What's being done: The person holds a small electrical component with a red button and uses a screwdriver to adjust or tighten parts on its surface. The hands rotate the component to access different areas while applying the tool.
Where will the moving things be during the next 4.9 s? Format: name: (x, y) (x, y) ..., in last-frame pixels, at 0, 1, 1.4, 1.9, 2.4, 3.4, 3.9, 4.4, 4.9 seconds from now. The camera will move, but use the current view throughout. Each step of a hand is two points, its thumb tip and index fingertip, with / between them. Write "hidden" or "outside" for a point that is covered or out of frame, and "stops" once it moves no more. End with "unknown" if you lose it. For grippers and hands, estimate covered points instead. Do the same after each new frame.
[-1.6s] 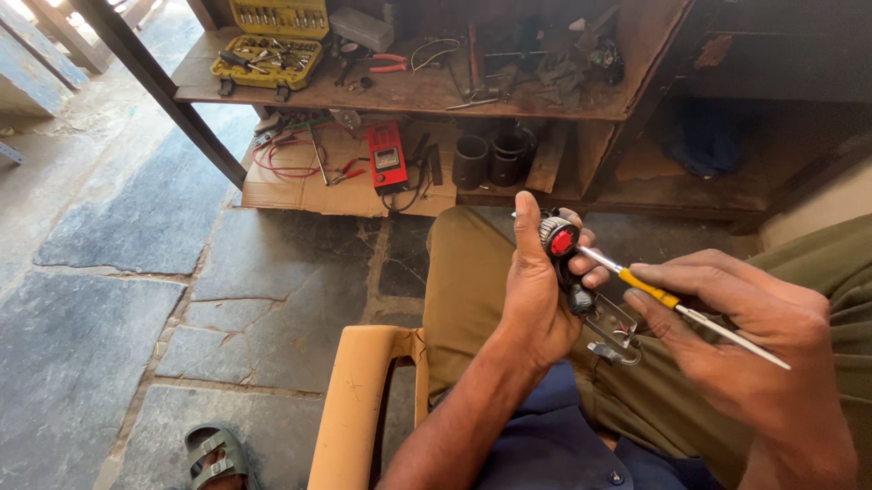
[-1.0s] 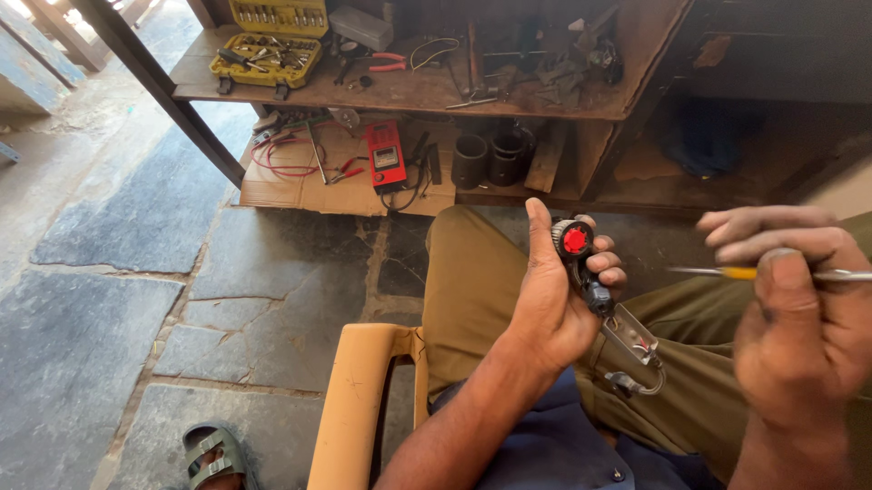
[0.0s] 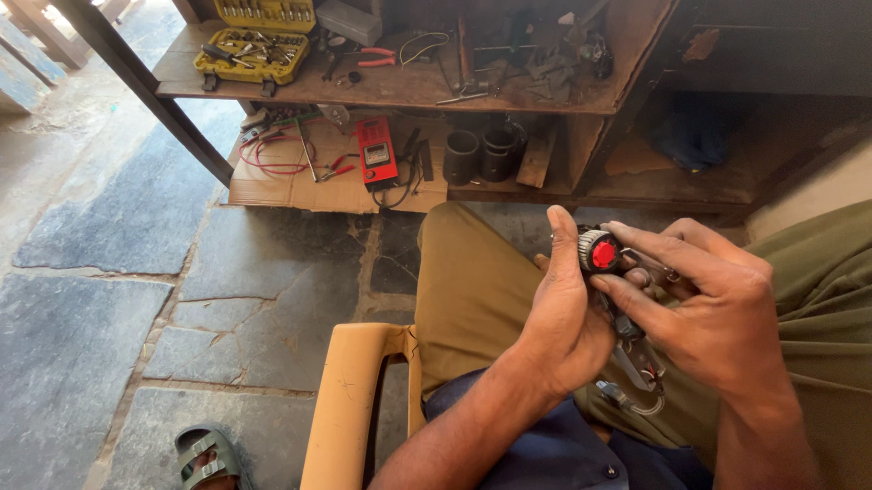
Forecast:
LED bulb with red center and attached cable: (601, 259) (602, 262) (606, 261) (610, 263) (613, 261) (608, 259) (576, 251) (567, 252) (566, 252)
screwdriver with yellow grip: (674, 279) (673, 286) (684, 284) (687, 287) (689, 287) (680, 278) (738, 236) (711, 256) (682, 260)
left hand: (547, 214)/(617, 248) (551, 216)/(615, 251) (553, 215)/(618, 253) (559, 214)/(622, 259) (580, 211)/(625, 252) (589, 208)/(619, 242) (527, 200)/(587, 235) (538, 200)/(575, 234) (537, 200)/(573, 238)
right hand: (604, 284)/(615, 221) (607, 284)/(614, 225) (609, 288)/(620, 225) (615, 291)/(623, 228) (618, 284)/(627, 225) (616, 282)/(628, 224) (731, 237)/(704, 219) (709, 246)/(719, 236) (670, 252)/(696, 240)

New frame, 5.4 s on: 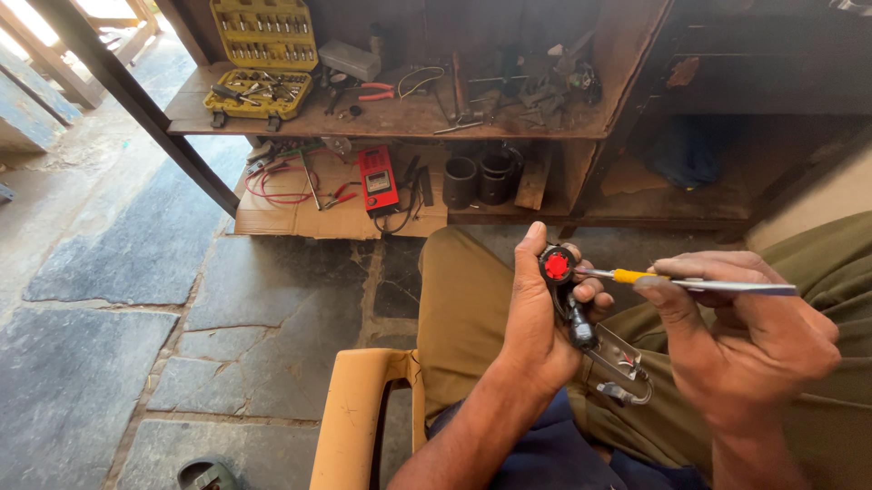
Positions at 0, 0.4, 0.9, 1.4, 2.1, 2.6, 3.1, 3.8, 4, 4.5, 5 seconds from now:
LED bulb with red center and attached cable: (557, 275) (557, 276) (554, 279) (546, 274) (573, 267) (593, 264) (600, 264) (606, 269) (607, 269) (612, 273) (611, 276)
screwdriver with yellow grip: (661, 280) (653, 288) (649, 292) (650, 280) (652, 291) hidden hidden (685, 288) (690, 286) stops
left hand: (528, 223)/(562, 262) (530, 226)/(562, 265) (528, 230)/(560, 271) (513, 228)/(554, 264) (539, 221)/(582, 253) (562, 221)/(600, 248) (570, 227)/(615, 261) (566, 235)/(623, 260) (563, 232)/(625, 263) (572, 241)/(621, 258) (596, 252)/(614, 255)
right hand: (646, 275)/(672, 261) (631, 287)/(659, 267) (634, 298)/(643, 263) (638, 290)/(641, 257) (594, 290)/(612, 227) (595, 287)/(610, 239) (609, 290)/(620, 236) (614, 299)/(628, 240) (618, 297)/(629, 241) (622, 303)/(632, 240) (619, 305)/(629, 240)

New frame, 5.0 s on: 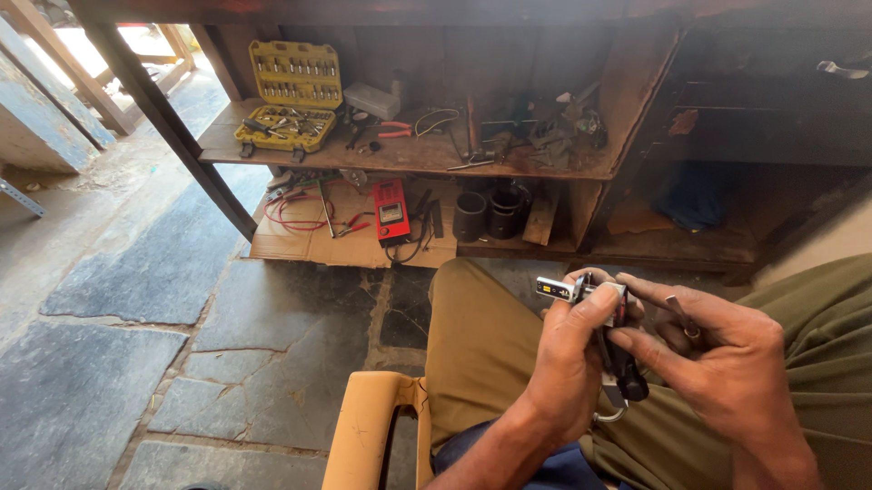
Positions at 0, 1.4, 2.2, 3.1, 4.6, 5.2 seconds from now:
screwdriver with yellow grip: (689, 329) (674, 327) (702, 319) (711, 322) (679, 336) (699, 343)
left hand: (598, 288)/(615, 292) (593, 278)/(619, 288) (608, 282)/(636, 308) (610, 281)/(633, 310) (572, 268)/(615, 285) (580, 276)/(631, 298)
right hand: (621, 339)/(629, 278) (615, 326)/(627, 268) (648, 313)/(641, 294) (647, 317)/(644, 293) (614, 320)/(624, 271) (621, 329)/(633, 277)

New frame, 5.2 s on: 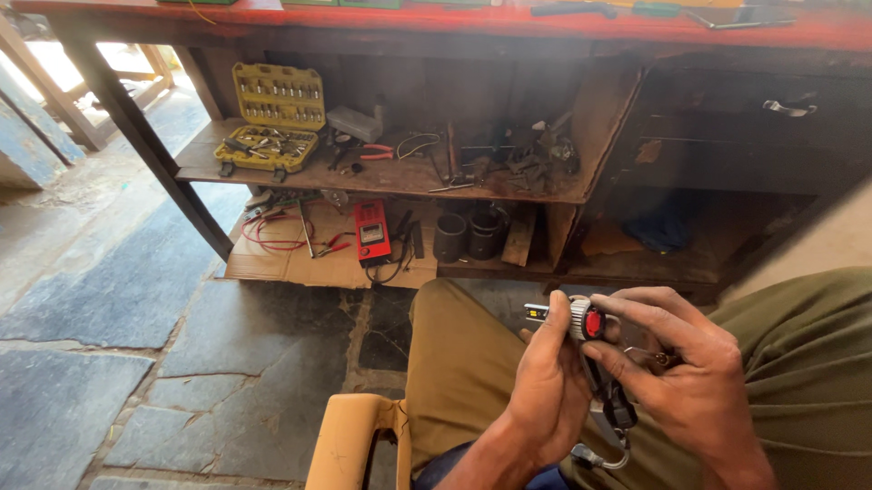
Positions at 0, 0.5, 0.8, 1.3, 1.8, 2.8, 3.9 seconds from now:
LED bulb with red center and attached cable: (587, 324) (587, 322) (586, 321) (600, 312) (586, 312) (563, 314) (557, 309)
screwdriver with yellow grip: (659, 359) (653, 364) (650, 370) (661, 365) (644, 363) (653, 363) (619, 382)
left hand: (549, 296)/(597, 318) (545, 295)/(601, 321) (538, 289)/(599, 314) (582, 308)/(550, 260) (579, 307)/(577, 273) (541, 289)/(580, 290) (542, 290)/(570, 297)
right hand: (588, 348)/(597, 297) (583, 350)/(600, 288) (583, 341)/(604, 287) (596, 338)/(619, 282) (587, 334)/(601, 282) (598, 323)/(593, 299) (587, 350)/(562, 316)

